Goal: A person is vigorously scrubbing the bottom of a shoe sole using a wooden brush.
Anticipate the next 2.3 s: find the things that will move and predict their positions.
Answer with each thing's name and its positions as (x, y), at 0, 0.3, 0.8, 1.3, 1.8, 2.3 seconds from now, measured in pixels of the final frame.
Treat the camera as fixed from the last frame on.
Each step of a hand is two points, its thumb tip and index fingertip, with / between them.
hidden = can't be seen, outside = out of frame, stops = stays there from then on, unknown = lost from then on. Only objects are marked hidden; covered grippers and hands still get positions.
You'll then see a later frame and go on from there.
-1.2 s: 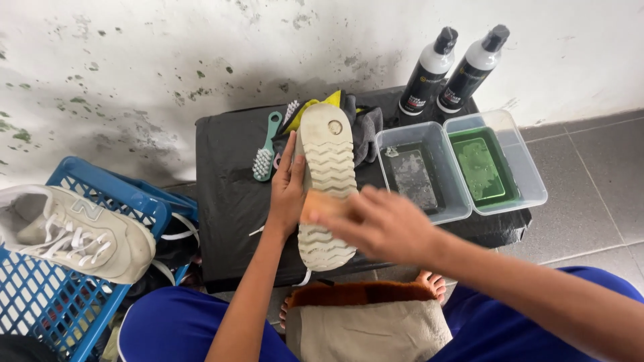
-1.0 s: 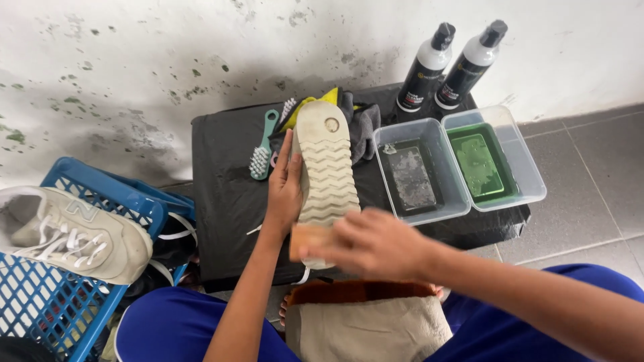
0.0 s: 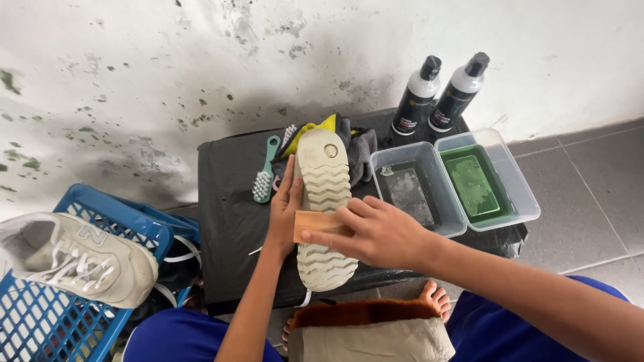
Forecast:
wooden scrub brush: (322, 227) (317, 215) (335, 161) (329, 182) (336, 166) (329, 190)
right hand: (331, 245)/(309, 232) (322, 233)/(302, 221) (339, 180)/(329, 168) (336, 200)/(318, 189) (344, 187)/(330, 174) (345, 206)/(315, 194)

